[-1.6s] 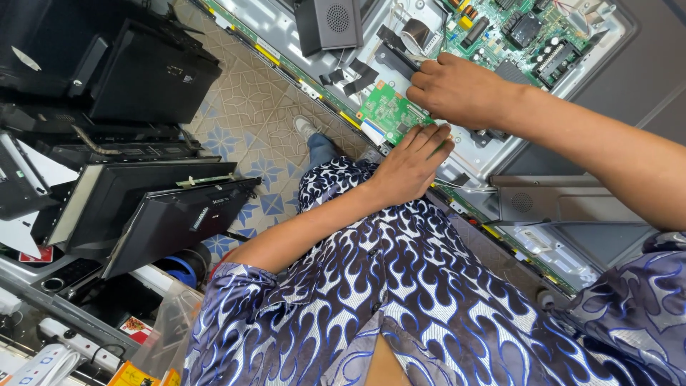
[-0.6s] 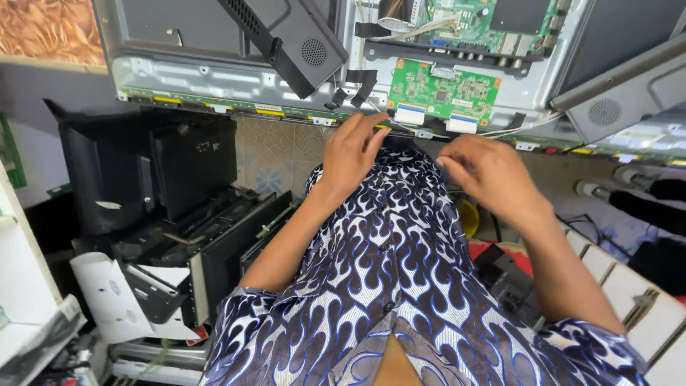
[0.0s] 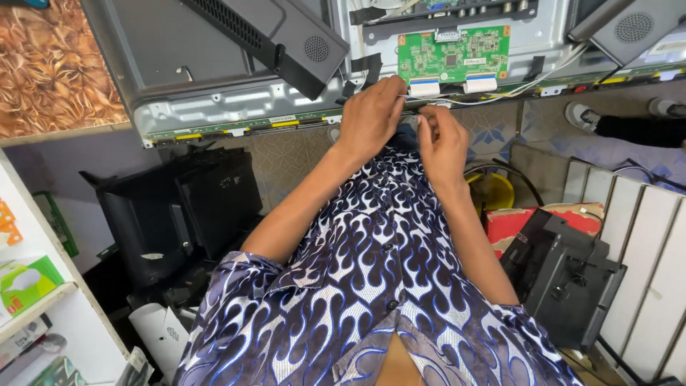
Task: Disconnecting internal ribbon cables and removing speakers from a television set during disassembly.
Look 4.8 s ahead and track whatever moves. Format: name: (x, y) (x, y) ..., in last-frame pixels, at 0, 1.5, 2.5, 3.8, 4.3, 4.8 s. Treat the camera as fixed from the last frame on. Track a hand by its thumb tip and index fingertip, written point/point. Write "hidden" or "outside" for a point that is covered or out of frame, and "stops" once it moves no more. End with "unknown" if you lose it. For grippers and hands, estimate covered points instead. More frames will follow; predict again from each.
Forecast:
white speaker wires: (445, 102) (450, 86) (451, 88) (464, 89) stops
left hand: (402, 98)/(402, 94) (410, 83)/(403, 78) (409, 82)/(402, 77) (417, 107)/(410, 108) (412, 107)/(413, 104) (413, 107)/(413, 102)
right hand: (421, 118)/(420, 112) (424, 107)/(424, 105) (426, 104)/(422, 109) (420, 105)/(429, 100) stops

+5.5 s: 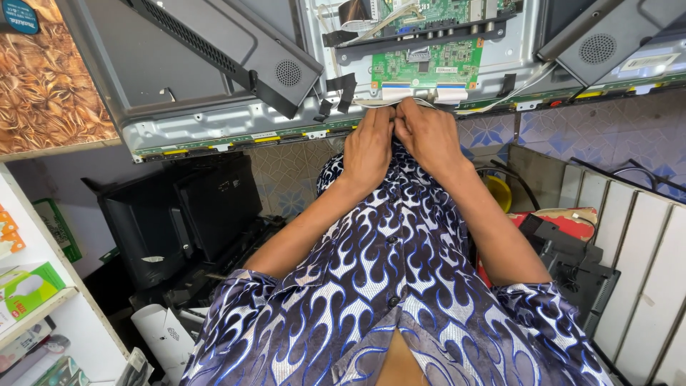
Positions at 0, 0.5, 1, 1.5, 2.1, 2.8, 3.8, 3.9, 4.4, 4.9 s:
left hand: (390, 124)/(391, 119) (390, 123)/(391, 122) (390, 127)/(396, 126) (431, 127)/(440, 114) (439, 117)/(439, 112) (440, 115)/(442, 111) (441, 117)/(440, 113) (442, 117)/(442, 112) (432, 131)/(436, 124) (424, 120)/(427, 111)
right hand: (395, 121)/(403, 118) (399, 123)/(405, 126) (400, 130)/(402, 128) (457, 114)/(463, 106) (452, 114)/(459, 111) (452, 113)/(455, 110) (451, 112)/(455, 113) (451, 112)/(454, 114) (472, 113)/(471, 116) (463, 101)/(471, 92)

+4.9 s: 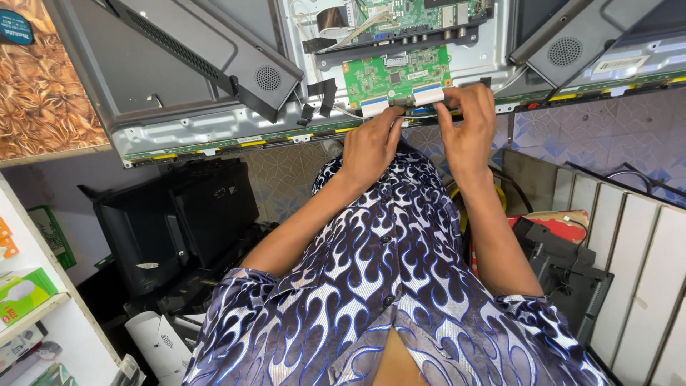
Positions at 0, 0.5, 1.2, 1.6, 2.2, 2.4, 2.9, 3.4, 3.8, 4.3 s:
white speaker wires: (420, 116) (420, 116) (397, 127) (386, 130) (368, 140) (367, 143) (397, 145) (397, 145) (417, 136) (418, 135)
left hand: (400, 122)/(403, 114) (399, 121)/(402, 117) (355, 130)/(356, 121) (364, 129)/(365, 117) (357, 128)/(357, 120) (358, 126)/(358, 121) (376, 120)/(373, 112) (369, 115)/(370, 116) (370, 118)/(370, 121) (369, 112)/(369, 115)
right hand: (437, 104)/(443, 95) (437, 105)/(440, 105) (435, 99)/(439, 104) (408, 104)/(411, 108) (380, 104)/(388, 106) (383, 103)/(391, 106) (399, 107)/(405, 108) (442, 117)/(444, 107) (438, 115)/(444, 117) (427, 137)/(431, 138)

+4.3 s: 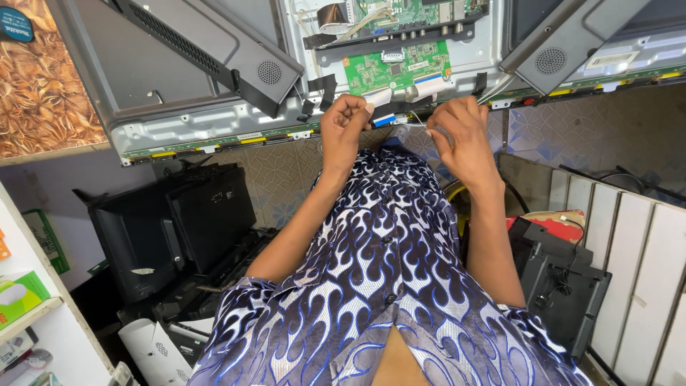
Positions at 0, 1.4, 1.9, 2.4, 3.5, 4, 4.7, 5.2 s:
small green circuit board with ribbon cables: (397, 68) (398, 68) (394, 71) (391, 79) (598, 226) (538, 320) (578, 311) (578, 311)
white speaker wires: (420, 122) (470, 137) (470, 137) (470, 137) (470, 137) (470, 137) (470, 137) (419, 129)
left hand: (369, 106)/(369, 109) (364, 109)/(368, 114) (369, 124)/(370, 131) (331, 108)/(368, 77) (440, 129)/(458, 115) (515, 184)/(533, 187) (538, 195)/(535, 189) (433, 138)/(448, 126)
right hand: (426, 131)/(431, 132) (436, 97)/(435, 90) (438, 78)/(428, 89) (418, 107)/(430, 118) (589, 249)/(600, 240) (519, 321)/(525, 333) (563, 323)/(584, 333) (570, 77)/(630, 56)

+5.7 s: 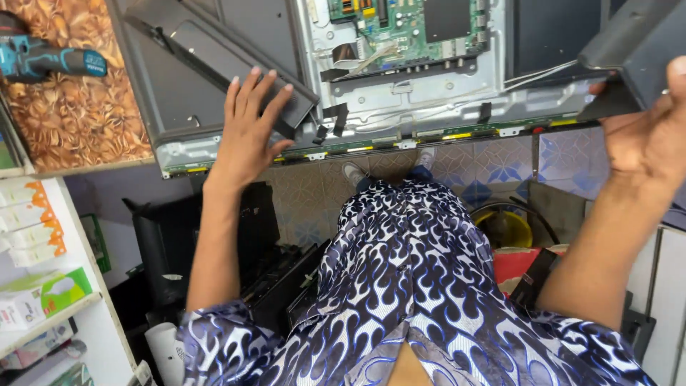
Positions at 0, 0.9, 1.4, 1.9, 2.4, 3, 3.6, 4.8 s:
long dark gray TV speaker: (223, 64) (218, 76) (211, 70) (206, 66) (206, 70) (192, 66) stops
long dark gray TV speaker: (643, 48) outside stops
white speaker wires: (429, 107) (429, 107) (411, 116) (381, 117) (362, 72) (384, 168) (418, 191) (483, 127)
left hand: (291, 142)/(290, 91) (257, 127)/(272, 77) (256, 116)/(269, 72) (254, 105)/(273, 72) (255, 105)/(271, 75) (325, 110)/(328, 87) (383, 61)/(368, 82) (413, 100)/(417, 127)
right hand: (670, 64)/(655, 47) (398, 118)/(410, 107) (342, 135)/(350, 137) (305, 121)/(325, 144) (272, 64)/(284, 89) (310, 180)/(328, 192) (347, 229)/(389, 200) (387, 53)/(387, 54)

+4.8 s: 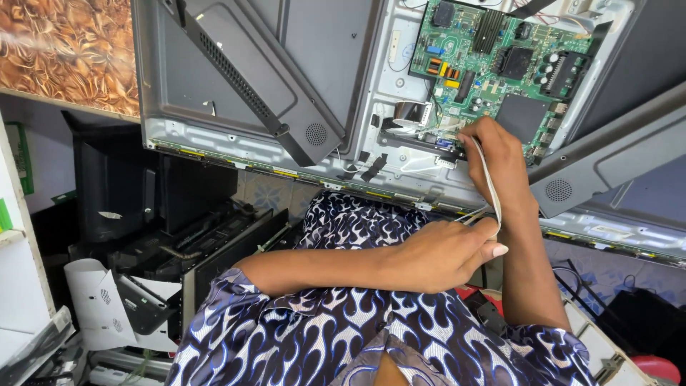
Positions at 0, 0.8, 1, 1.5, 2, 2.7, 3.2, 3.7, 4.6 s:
long dark gray TV speaker: (257, 73) (257, 73) (257, 73) (257, 73) (257, 73) (257, 73) (257, 73) (257, 73) (236, 59)
white speaker wires: (493, 198) (487, 192) (491, 195) (479, 206) (467, 205) (466, 209) (456, 234) (393, 253) (512, 211)
left hand: (497, 242)/(481, 251) (476, 235)/(461, 239) (477, 239)/(464, 236) (473, 256)/(472, 252) (464, 250)/(462, 245) (460, 257)/(450, 256) (441, 284)/(426, 276) (360, 227)/(360, 222) (276, 154)/(316, 91)
right hand: (461, 134)/(461, 135) (469, 130)/(464, 132) (490, 125)/(486, 117) (456, 130)/(454, 122) (463, 120)/(475, 133) (463, 121)/(471, 138) (466, 148)/(477, 170) (413, 190)/(393, 177) (617, 203)/(589, 190)

